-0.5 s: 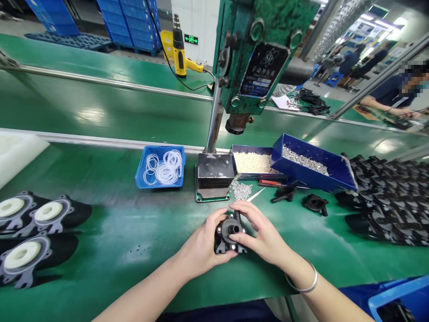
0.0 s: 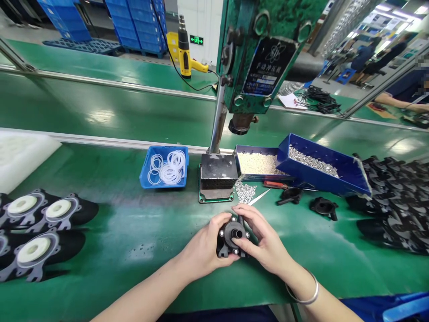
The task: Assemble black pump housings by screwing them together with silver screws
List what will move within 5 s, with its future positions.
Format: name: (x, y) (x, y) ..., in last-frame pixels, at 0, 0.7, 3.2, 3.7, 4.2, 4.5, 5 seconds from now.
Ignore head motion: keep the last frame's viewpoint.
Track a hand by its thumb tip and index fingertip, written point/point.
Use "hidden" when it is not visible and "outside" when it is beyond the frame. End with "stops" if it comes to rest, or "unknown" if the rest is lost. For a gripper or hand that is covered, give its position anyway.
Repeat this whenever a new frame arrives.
black pump housing with silver screws: (233, 237) (235, 237) (379, 205) hidden hidden hidden hidden
thin white shaft pin: hidden hidden hidden hidden hidden (399, 143) (263, 188)
right hand: (237, 238)/(236, 212) (235, 251)/(230, 213) (414, 186)/(410, 179) unknown

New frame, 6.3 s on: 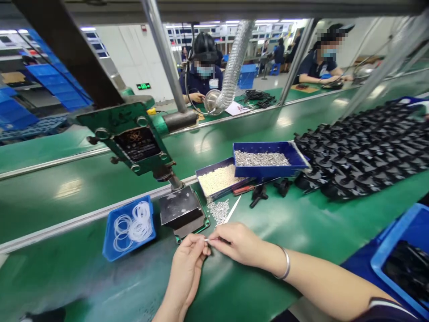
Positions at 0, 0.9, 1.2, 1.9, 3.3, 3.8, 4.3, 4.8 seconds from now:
black pump cover with spout: (259, 194) (207, 250) (203, 245) (206, 240) (216, 241) (216, 243) (239, 255) (240, 241)
thin white shaft pin: (207, 240) (217, 269) (204, 247) (210, 240) (219, 244) (218, 245) (234, 290) (227, 268)
left hand: (205, 238)/(204, 242) (212, 254)/(209, 227) (208, 247)/(202, 226) (210, 246)/(199, 225) (217, 248)/(209, 227) (216, 249)/(207, 227) (222, 287)/(227, 259) outside
right hand: (212, 245)/(212, 246) (225, 272)/(226, 270) (210, 247)/(210, 248) (216, 243)/(213, 244) (259, 204)/(260, 193) (308, 248)/(322, 270) (226, 257)/(214, 269) (229, 248)/(224, 240)

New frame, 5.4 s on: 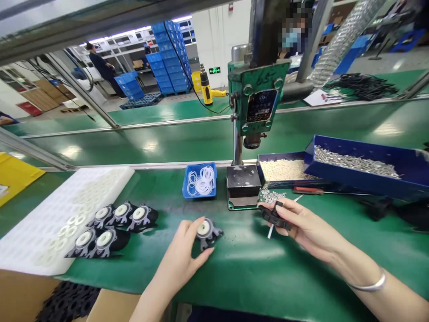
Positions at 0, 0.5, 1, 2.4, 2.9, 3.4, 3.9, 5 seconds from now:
black pump cover with spout: (275, 217) (255, 208) (254, 225) (252, 226) (246, 169) (247, 166) (248, 165) (261, 235)
black pump body with white rotor: (207, 233) (253, 231) (247, 232) (252, 240) (247, 180) (246, 175) (248, 174) (260, 246)
left hand: (206, 246)/(205, 221) (252, 246)/(240, 201) (258, 251)/(243, 204) (259, 246)/(251, 216) (256, 185)/(245, 163) (254, 183)/(244, 161) (257, 180)/(246, 160) (258, 254)/(262, 229)
right hand: (275, 208)/(268, 204) (256, 206)/(256, 204) (254, 228)/(248, 223) (283, 187)/(285, 194) unknown

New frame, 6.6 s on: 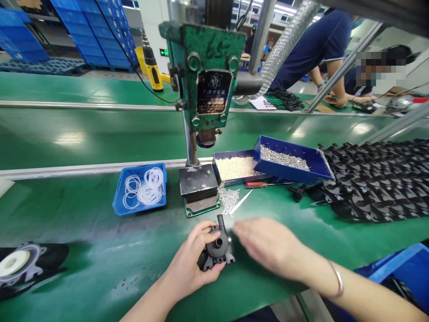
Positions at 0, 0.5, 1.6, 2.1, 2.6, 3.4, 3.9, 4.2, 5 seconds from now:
left hand: (215, 261)/(220, 236) (214, 260)/(218, 235) (209, 226)/(208, 226) (202, 222)/(206, 221) (204, 227)/(210, 225) (199, 246)/(205, 247) (200, 250)/(206, 247) (199, 255)/(207, 250) (220, 263)/(228, 265)
right hand: (251, 242)/(235, 233) (270, 156)/(272, 159) (214, 225)/(215, 227) (213, 224)/(211, 224) (217, 228)/(210, 228) (225, 216)/(220, 213) (217, 229)/(215, 230) (218, 232)/(214, 232) (234, 217)/(221, 217)

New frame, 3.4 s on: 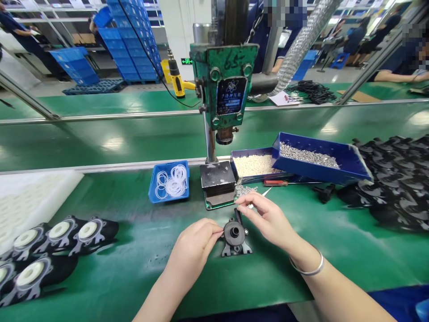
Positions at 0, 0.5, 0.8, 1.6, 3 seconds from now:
left hand: (218, 233)/(223, 234) (219, 236)/(224, 234) (218, 240)/(226, 237) (237, 250)/(245, 252) (232, 257)/(240, 251)
right hand: (242, 208)/(237, 205) (235, 219)/(233, 220) (235, 222)/(231, 222) (251, 210)/(239, 209) (254, 210)/(241, 209)

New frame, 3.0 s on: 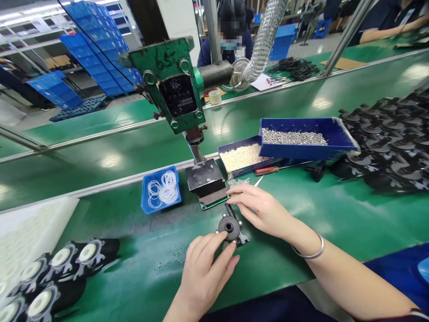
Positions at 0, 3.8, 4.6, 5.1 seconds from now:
thin white shaft pin: hidden hidden (238, 202) (224, 213)
left hand: (229, 253)/(234, 246) (236, 157)/(238, 161) (230, 209)/(228, 211) (221, 209)/(222, 212)
right hand: (242, 204)/(229, 206) (329, 127)/(327, 125) (242, 209)/(239, 207) (228, 217)/(231, 221)

